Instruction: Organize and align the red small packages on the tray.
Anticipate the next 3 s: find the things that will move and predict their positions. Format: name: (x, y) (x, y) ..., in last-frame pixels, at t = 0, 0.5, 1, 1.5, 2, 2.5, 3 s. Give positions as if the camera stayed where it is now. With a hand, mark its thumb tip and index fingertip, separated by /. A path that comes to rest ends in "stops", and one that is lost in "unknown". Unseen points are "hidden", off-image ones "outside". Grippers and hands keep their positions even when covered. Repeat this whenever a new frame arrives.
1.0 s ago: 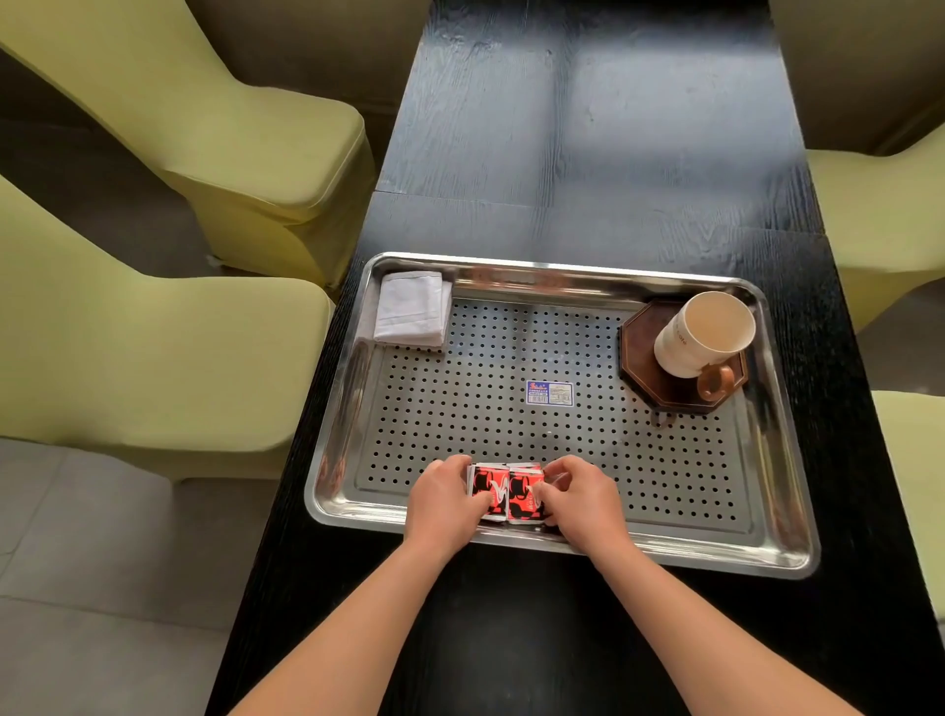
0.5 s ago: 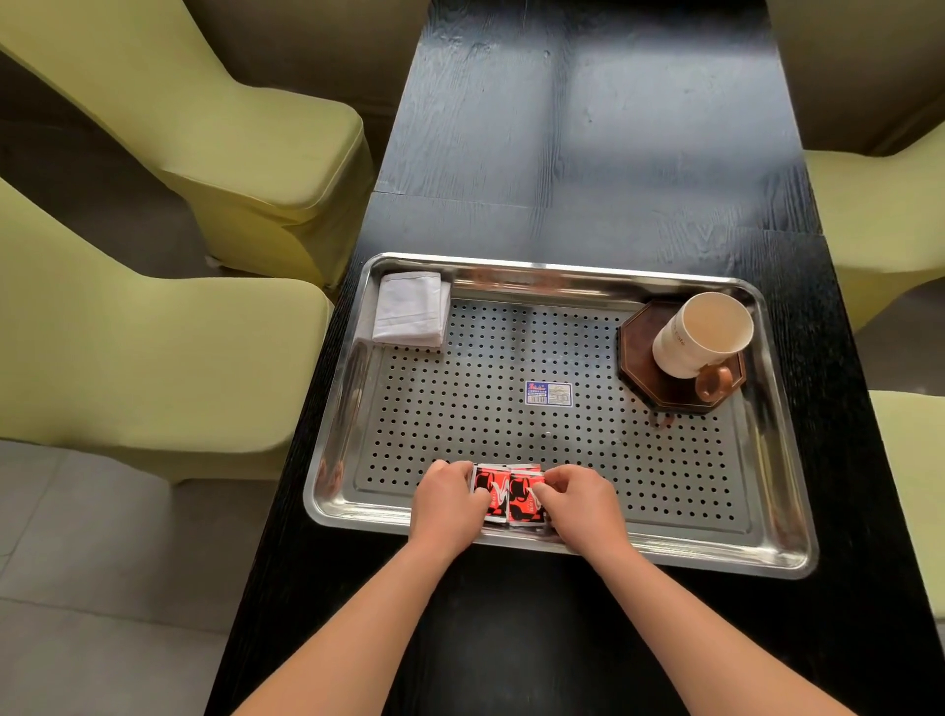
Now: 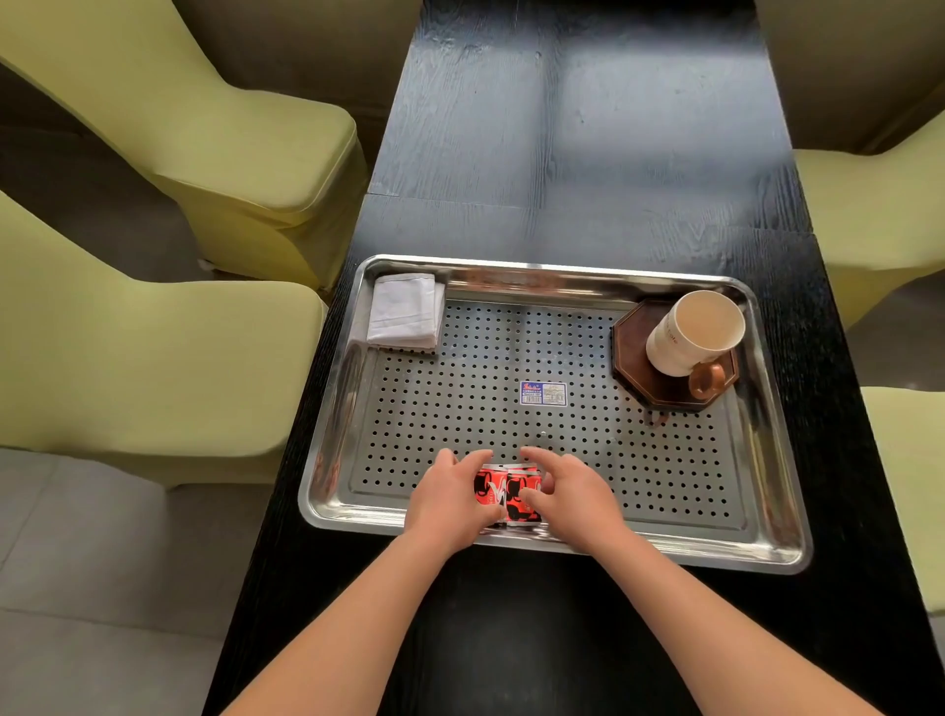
left hand: (503, 503)/(488, 446) (502, 497)/(489, 451) (472, 485)/(469, 448) (465, 486)/(464, 449) (457, 492)/(471, 486) (463, 493)/(482, 496) (460, 495)/(477, 489)
right hand: (522, 484)/(521, 445) (524, 484)/(527, 462) (537, 480)/(543, 473) (551, 489)/(547, 470) stops

